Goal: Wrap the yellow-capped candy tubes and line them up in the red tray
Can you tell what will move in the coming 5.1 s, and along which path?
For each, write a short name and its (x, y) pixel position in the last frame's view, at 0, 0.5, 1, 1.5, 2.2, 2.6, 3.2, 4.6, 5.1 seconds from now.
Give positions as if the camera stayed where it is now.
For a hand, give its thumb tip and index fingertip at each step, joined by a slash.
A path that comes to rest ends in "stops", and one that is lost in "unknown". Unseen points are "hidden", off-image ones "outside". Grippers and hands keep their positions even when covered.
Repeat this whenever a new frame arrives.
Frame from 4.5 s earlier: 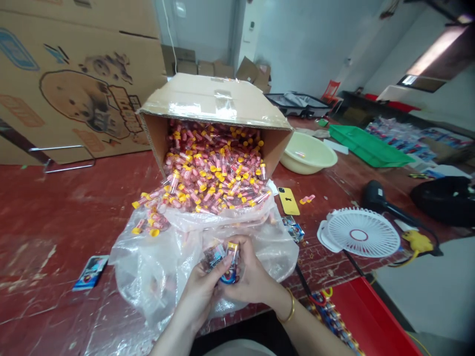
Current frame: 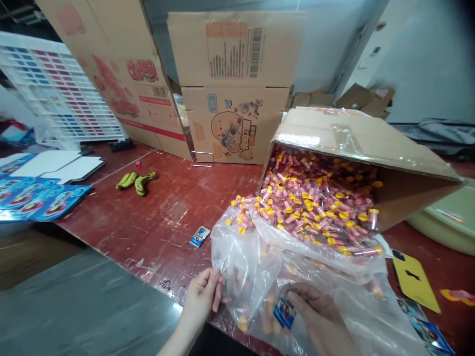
stack of blue printed wrappers: (285, 311) (280, 303) (199, 239) (198, 241) (213, 243) (221, 256) (244, 259) (254, 271) (245, 260)
left hand: (222, 269)/(224, 285) (207, 243)/(203, 247) (166, 241)/(172, 252) (180, 235)/(188, 240) (176, 240)/(180, 244) unknown
right hand: (291, 294)/(290, 291) (286, 289)/(287, 290) (205, 232)/(204, 229) (198, 238)/(202, 229) (211, 242)/(216, 240) (222, 255)/(227, 252) (241, 256)/(247, 256) (302, 274)/(297, 266) (292, 222)/(290, 221)

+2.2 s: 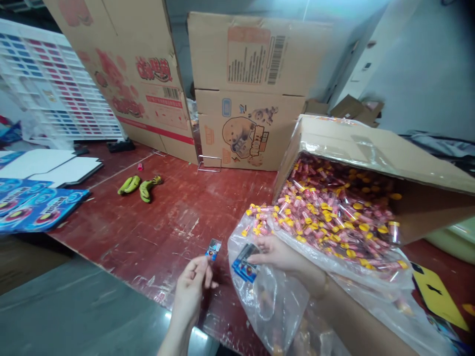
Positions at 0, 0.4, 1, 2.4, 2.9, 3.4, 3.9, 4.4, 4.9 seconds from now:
stack of blue printed wrappers: (246, 263) (255, 277) (284, 282) (302, 298) (289, 285) (290, 283) (315, 298) (342, 318) (343, 314)
yellow-capped candy tube: hidden hidden hidden hidden hidden hidden (376, 293) (390, 321) (395, 319)
right hand: (246, 262)/(248, 259) (257, 276)/(260, 272) (280, 278)/(282, 276) (359, 302)/(350, 292) (325, 237)/(321, 236) (302, 227)/(301, 220) (369, 289)/(356, 276) (370, 298)/(367, 300) (366, 290)/(368, 300)

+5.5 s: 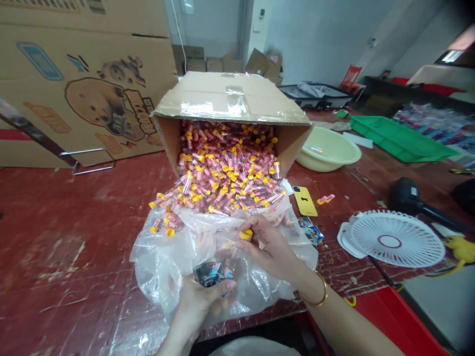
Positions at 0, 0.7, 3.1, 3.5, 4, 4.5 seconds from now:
stack of blue printed wrappers: (212, 274) (216, 265) (269, 287) (223, 276) (222, 264) (227, 270)
yellow-capped candy tube: (246, 238) (233, 268) hidden hidden hidden hidden
yellow-capped candy tube: hidden hidden hidden hidden (240, 222) (237, 234)
left hand: (237, 281)/(230, 274) (233, 260)/(234, 259) (280, 281)/(269, 276) (239, 269)/(234, 266) (238, 262)/(234, 251) (242, 267)/(240, 267)
right hand: (240, 244)/(243, 235) (223, 304)/(232, 252) (357, 283)/(359, 280) (216, 212)/(211, 205) (241, 230)/(242, 220) (244, 243)/(241, 239)

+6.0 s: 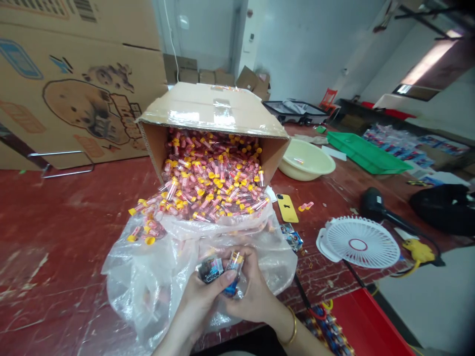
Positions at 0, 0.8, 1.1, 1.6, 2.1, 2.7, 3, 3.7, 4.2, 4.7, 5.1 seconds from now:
stack of blue printed wrappers: (212, 269) (250, 291) (244, 291) (237, 284) (175, 290) (194, 279) (201, 285) (203, 283) (201, 281) (205, 280) (208, 274)
yellow-capped candy tube: (234, 272) (364, 330) (333, 316) hidden hidden hidden hidden hidden hidden hidden hidden
yellow-capped candy tube: hidden hidden hidden hidden hidden (224, 237) (217, 251) (224, 251) (230, 245) (220, 264) (229, 272)
left hand: (236, 270)/(233, 263) (267, 288)/(258, 275) (260, 290)/(252, 275) (255, 282)/(250, 278) (190, 281)/(192, 287) (215, 280)/(208, 277) (222, 292)/(211, 295) (224, 283)/(218, 281) (225, 279)/(219, 275) (223, 269)/(223, 266) (229, 268)/(231, 267)
right hand: (224, 297)/(233, 260) (360, 309)/(361, 316) (336, 302)/(334, 303) (355, 305)/(361, 303) (166, 216)/(167, 210) (223, 249)/(226, 220) (218, 258)/(214, 235) (223, 260)/(223, 247) (231, 253)/(229, 240) (221, 266)/(225, 253) (219, 301)/(227, 259)

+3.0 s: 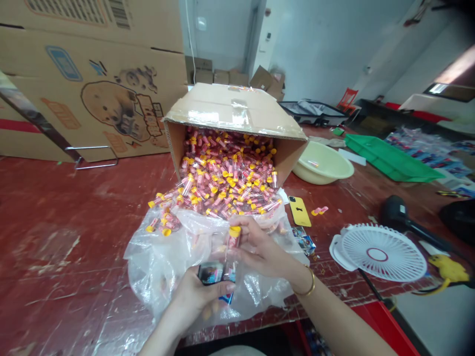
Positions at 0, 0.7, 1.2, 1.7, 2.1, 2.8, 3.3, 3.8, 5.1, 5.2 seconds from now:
stack of blue printed wrappers: (217, 277) (218, 275) (216, 273) (220, 273) (223, 267) (250, 281) (255, 286) (246, 283) (218, 266) (218, 266)
yellow-capped candy tube: (233, 245) (239, 246) (246, 241) (236, 258) (243, 267) (305, 285) (352, 336) hidden hidden hidden
left hand: (236, 286)/(226, 287) (238, 277)/(231, 275) (238, 274)/(232, 270) (237, 264)/(236, 261) (243, 264)/(244, 263) (266, 278)/(262, 271) (272, 287)/(263, 273) (263, 285)/(255, 285) (237, 267)/(231, 260) (237, 266)/(231, 259)
right hand: (234, 252)/(230, 231) (239, 254)/(239, 243) (246, 249)/(245, 236) (237, 260)/(240, 249) (232, 294)/(241, 255) (324, 283)/(325, 282) (358, 323)/(358, 323) (329, 270)/(328, 264) (251, 227)/(258, 214) (247, 234)/(257, 223)

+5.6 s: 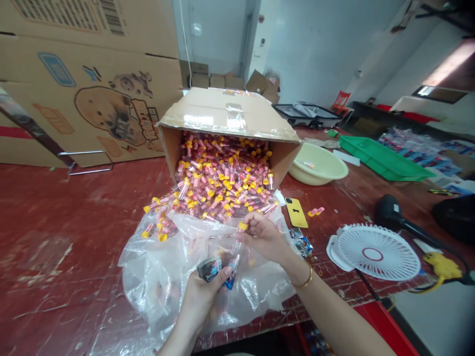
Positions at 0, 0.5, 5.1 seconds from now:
yellow-capped candy tube: (240, 238) (236, 253) hidden
right hand: (237, 238)/(245, 229) (232, 245)/(240, 238) (211, 229)/(206, 211)

